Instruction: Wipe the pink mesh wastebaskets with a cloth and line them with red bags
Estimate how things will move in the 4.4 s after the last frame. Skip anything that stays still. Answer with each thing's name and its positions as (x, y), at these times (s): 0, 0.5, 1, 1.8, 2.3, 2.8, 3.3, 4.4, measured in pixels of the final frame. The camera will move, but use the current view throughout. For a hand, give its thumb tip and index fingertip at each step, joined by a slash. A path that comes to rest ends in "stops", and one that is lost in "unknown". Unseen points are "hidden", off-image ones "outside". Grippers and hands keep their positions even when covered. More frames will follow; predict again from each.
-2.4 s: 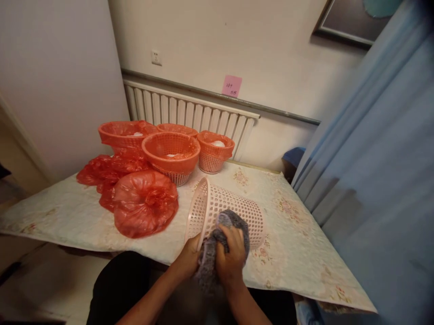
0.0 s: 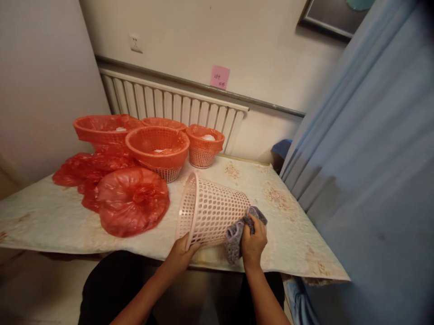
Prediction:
grey speckled cloth: (244, 232) (200, 234) (200, 229) (237, 225) (199, 230) (201, 227) (245, 223) (220, 216)
right hand: (249, 225)/(249, 215) (198, 226)/(193, 212) (199, 219)/(193, 206) (241, 218)/(239, 208) (195, 220)/(190, 206) (198, 216)/(191, 204) (249, 207)/(246, 199) (222, 200)/(219, 191)

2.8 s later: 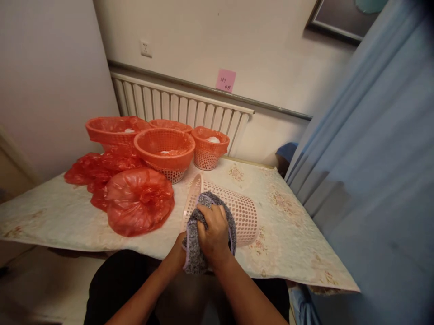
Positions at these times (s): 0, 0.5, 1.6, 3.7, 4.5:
grey speckled cloth: (208, 229) (251, 226) (226, 218) (208, 220) (213, 240)
right hand: (204, 218)/(198, 206) (255, 210)/(252, 202) (228, 202)/(225, 193) (213, 210)/(205, 196) (224, 231)/(220, 215)

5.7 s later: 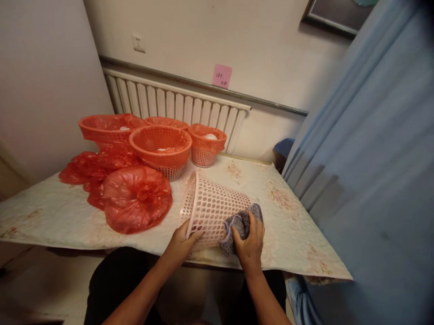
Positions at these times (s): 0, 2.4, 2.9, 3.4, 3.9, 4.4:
pink mesh wastebasket: (213, 209) hidden hidden (215, 208) (222, 216) (222, 212)
grey speckled cloth: (241, 227) (200, 228) (207, 233) (224, 228) (250, 223) (241, 215)
right hand: (238, 225)/(250, 212) (205, 214)/(205, 198) (211, 223)/(211, 207) (229, 219)/(225, 200) (245, 218)/(233, 203) (238, 217)/(237, 201)

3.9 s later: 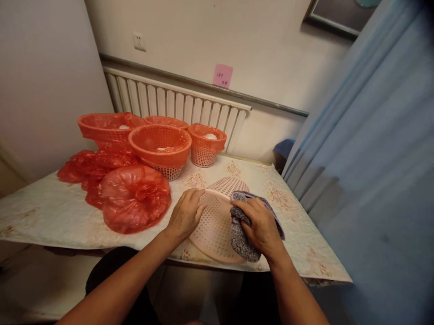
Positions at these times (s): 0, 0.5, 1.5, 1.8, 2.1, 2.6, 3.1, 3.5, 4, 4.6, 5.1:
pink mesh wastebasket: (221, 217) (221, 213) (216, 212) (208, 213) (207, 211) (208, 212) (210, 212) (208, 211) (213, 211) (216, 209) (209, 212)
grey speckled cloth: (250, 224) (240, 215) (242, 206) (230, 197) (239, 212) (243, 223) (234, 201) (238, 233) (241, 201) (248, 223) (233, 243)
left hand: (202, 202)/(205, 189) (207, 194)/(205, 196) (193, 209)/(192, 200) (199, 201)/(214, 195) (193, 202)/(207, 194) (188, 205)/(193, 195) (202, 205)/(217, 196) (191, 209)/(205, 198) (191, 208)/(199, 197) (194, 208)/(207, 196) (180, 217)/(191, 202)
right hand: (244, 219)/(232, 203) (237, 218)/(236, 201) (239, 210)/(234, 197) (224, 208)/(216, 195) (237, 218)/(237, 205) (246, 223)/(250, 213) (229, 207)/(227, 195) (243, 230)/(251, 222) (237, 204)/(237, 193) (251, 223)/(259, 213) (240, 237)/(246, 230)

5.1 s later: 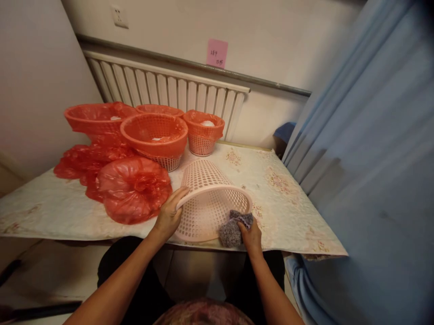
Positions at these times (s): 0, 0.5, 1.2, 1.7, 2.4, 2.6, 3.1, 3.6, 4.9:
pink mesh wastebasket: (209, 200) (214, 198) (216, 196) (215, 196) (215, 195) (216, 198) (217, 198) (218, 197) (222, 198)
grey speckled cloth: (235, 227) (231, 220) (197, 223) (215, 211) (200, 220) (205, 218) (212, 214) (209, 221) (214, 221)
left hand: (180, 206)/(190, 191) (190, 216)/(190, 197) (190, 227)/(191, 230) (191, 226)/(192, 231) (190, 225)/(191, 230) (189, 222)/(188, 229) (192, 233)/(185, 227) (196, 235)/(197, 233) (205, 238)/(205, 230)
right hand: (241, 222)/(247, 215) (239, 212)/(240, 203) (195, 217)/(192, 205) (217, 218)/(210, 211) (199, 214)/(197, 200) (207, 225)/(199, 219) (216, 224)/(208, 212) (211, 224)/(205, 210) (216, 220)/(210, 209)

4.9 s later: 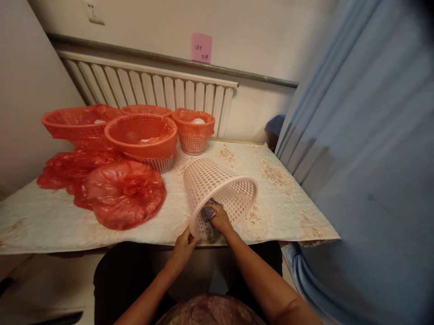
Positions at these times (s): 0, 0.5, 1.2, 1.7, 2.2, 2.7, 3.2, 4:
pink mesh wastebasket: (216, 195) (216, 195) (217, 194) (217, 196) (215, 198) (217, 197) (227, 200) (225, 204)
grey speckled cloth: (209, 218) (202, 219) (201, 227) (214, 218) (212, 217) (195, 227) (222, 216) (216, 227)
left hand: (200, 235)/(201, 228) (187, 224)/(186, 228) (191, 220)/(191, 222) (194, 212)/(190, 216) (189, 236)/(188, 231) (183, 229)/(181, 233) (195, 230)/(193, 232) (185, 232)/(187, 232)
right hand: (211, 217)/(205, 207) (205, 223)/(198, 216) (199, 214)/(197, 200) (216, 222)/(208, 216) (213, 224)/(206, 214) (197, 224)/(190, 216) (223, 220)/(216, 212) (218, 232)/(208, 226)

